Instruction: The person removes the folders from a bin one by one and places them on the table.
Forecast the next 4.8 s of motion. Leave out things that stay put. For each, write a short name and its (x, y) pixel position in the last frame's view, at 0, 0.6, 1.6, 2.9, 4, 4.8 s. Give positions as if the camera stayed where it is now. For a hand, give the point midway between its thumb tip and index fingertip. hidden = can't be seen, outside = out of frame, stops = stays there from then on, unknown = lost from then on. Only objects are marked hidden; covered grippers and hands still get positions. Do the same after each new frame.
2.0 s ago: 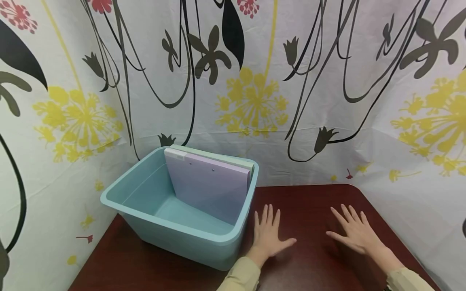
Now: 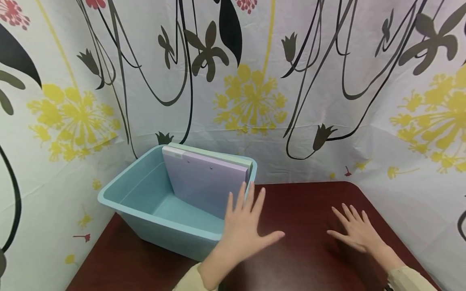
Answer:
right hand: (335, 218) (334, 218) (336, 219) (326, 215) (304, 195) (291, 184)

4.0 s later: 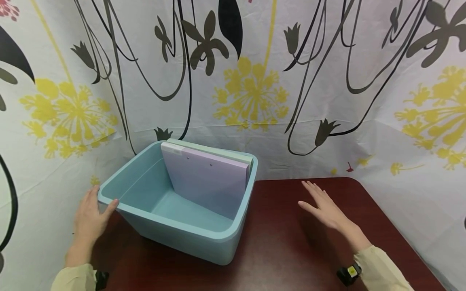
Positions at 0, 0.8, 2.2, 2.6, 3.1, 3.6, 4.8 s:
right hand: (306, 193) (293, 181) (241, 154) (232, 153) (225, 157) (224, 163) (230, 157)

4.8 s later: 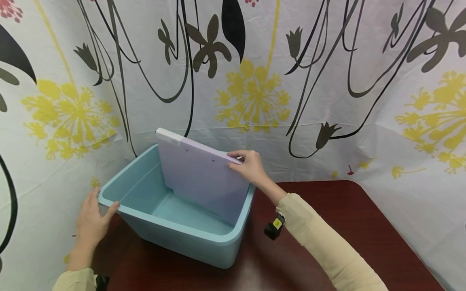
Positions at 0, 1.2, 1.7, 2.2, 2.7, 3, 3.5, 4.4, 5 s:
purple folder: (204, 179) (216, 133) (227, 126) (243, 119) (261, 110) (275, 104) (295, 99) (318, 109) (321, 124)
right hand: (232, 159) (264, 141) (281, 141) (297, 139) (318, 137) (334, 136) (354, 138) (382, 151) (381, 163)

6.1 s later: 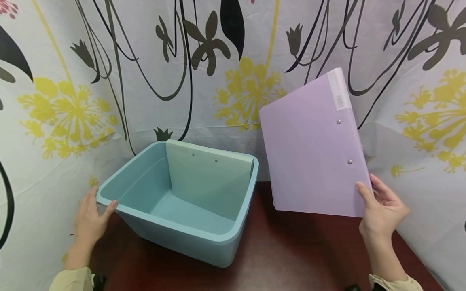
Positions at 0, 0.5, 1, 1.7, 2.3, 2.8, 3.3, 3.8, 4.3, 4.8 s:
purple folder: (313, 150) (308, 162) (304, 174) (299, 187) (298, 194) (294, 200) (293, 204) (291, 211) (290, 216) (289, 220)
right hand: (368, 179) (359, 186) (354, 192) (348, 201) (346, 205) (341, 209) (338, 212) (335, 216) (331, 217) (332, 221)

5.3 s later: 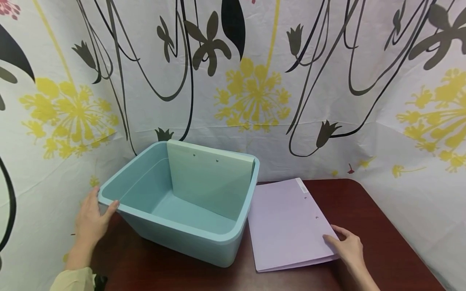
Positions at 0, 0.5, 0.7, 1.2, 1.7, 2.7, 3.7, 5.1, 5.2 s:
right hand: (332, 232) (334, 236) (333, 231) (316, 210) (301, 190) (263, 164) (238, 153) (230, 160) (230, 160)

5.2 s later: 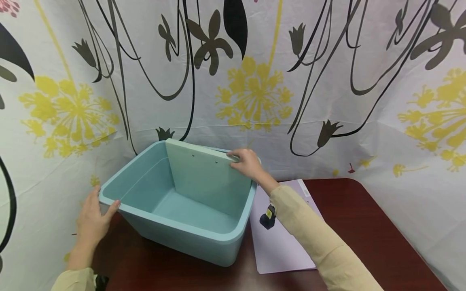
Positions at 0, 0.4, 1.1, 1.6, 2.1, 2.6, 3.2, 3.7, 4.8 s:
light green folder: (210, 179) (209, 170) (210, 138) (220, 123) (236, 110) (261, 100) (290, 94) (315, 100) (345, 140)
right hand: (232, 159) (236, 155) (257, 141) (275, 136) (297, 134) (320, 134) (349, 133) (378, 143) (407, 169)

